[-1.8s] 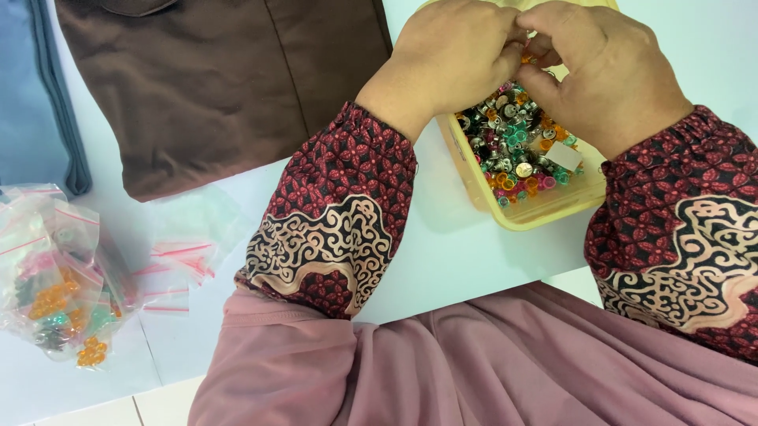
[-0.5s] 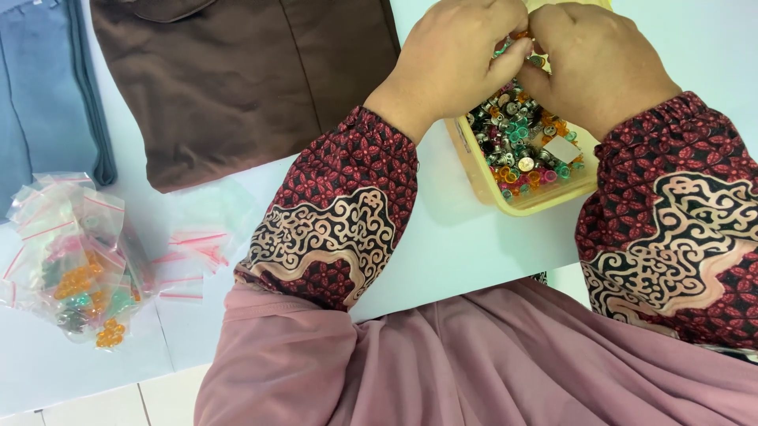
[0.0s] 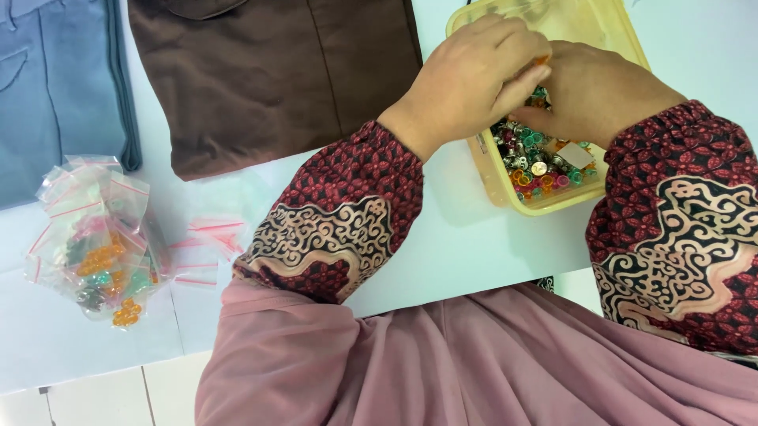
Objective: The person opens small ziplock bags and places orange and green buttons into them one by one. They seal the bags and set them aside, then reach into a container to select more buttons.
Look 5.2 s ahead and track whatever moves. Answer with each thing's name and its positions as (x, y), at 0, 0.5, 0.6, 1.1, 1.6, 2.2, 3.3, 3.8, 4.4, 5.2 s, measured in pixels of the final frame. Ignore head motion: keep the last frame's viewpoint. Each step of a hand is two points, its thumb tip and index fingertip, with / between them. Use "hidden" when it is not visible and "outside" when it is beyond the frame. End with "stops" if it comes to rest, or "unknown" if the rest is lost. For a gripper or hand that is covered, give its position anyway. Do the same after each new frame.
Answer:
orange button: (541, 59) (402, 181) (391, 186) (365, 192) (421, 171) hidden hidden hidden hidden hidden
green button: hidden hidden hidden hidden hidden hidden hidden hidden (516, 95) (432, 152)
left hand: (543, 66)/(538, 59) (399, 184)/(406, 174) (390, 186)/(393, 179) (357, 188)/(354, 195) (421, 166)/(419, 163) (506, 118)/(491, 112) (515, 105)/(508, 106) (503, 109)/(538, 68) (505, 100)/(514, 89) (433, 156)/(433, 149)
right hand: (509, 109)/(524, 82) (529, 118)/(529, 90) (534, 122)/(533, 93) (546, 126)/(537, 100) (529, 109)/(522, 100) (535, 147)/(548, 155) (527, 141)/(542, 142) (533, 113)/(525, 108) (542, 141)/(546, 153) unknown

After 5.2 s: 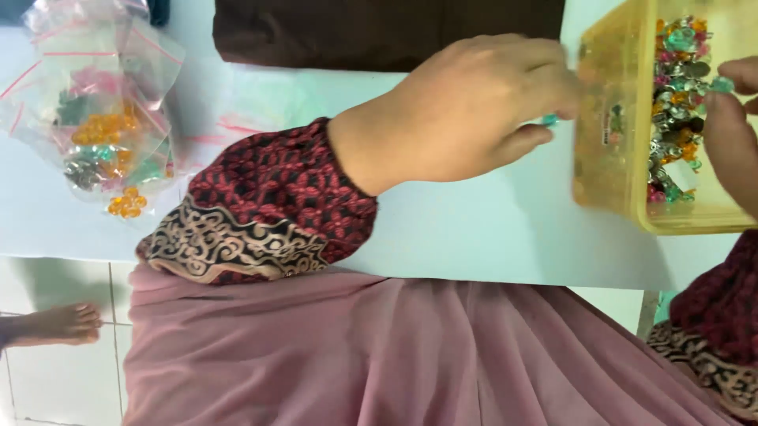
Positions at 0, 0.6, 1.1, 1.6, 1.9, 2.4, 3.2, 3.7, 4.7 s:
green button: (550, 120) (426, 135) hidden hidden hidden hidden hidden hidden hidden
left hand: (542, 125)/(559, 117) (419, 142)/(424, 127) (521, 135)/(524, 126) (606, 69)/(624, 78) (598, 72)/(626, 73) (647, 48)/(693, 38) (688, 40)/(717, 31) (673, 33)/(707, 28) (686, 30)/(743, 19)

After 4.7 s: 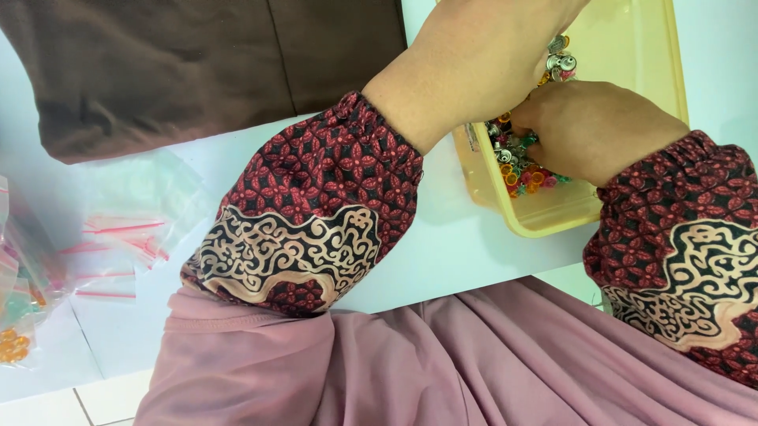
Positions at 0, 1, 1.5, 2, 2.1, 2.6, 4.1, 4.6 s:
green button: hidden hidden (599, 15) (302, 222) (282, 215) (305, 182) hidden hidden
small bunch of green buttons: hidden hidden hidden (504, 164) (395, 241) (334, 178) hidden hidden
left hand: (509, 39)/(549, 23) (513, 34)/(562, 15) (569, 24)/(580, 17) (303, 221)/(290, 224) (287, 218)/(271, 220) (299, 183)/(294, 179) (140, 359)/(155, 331) (188, 317)/(169, 294)
right hand: (549, 149)/(526, 145) (547, 114)/(554, 115) (559, 112)/(575, 98) (491, 186)/(496, 159) (393, 244)/(398, 225) (335, 185)/(328, 174) (324, 159)/(315, 153) (169, 242)/(144, 221)

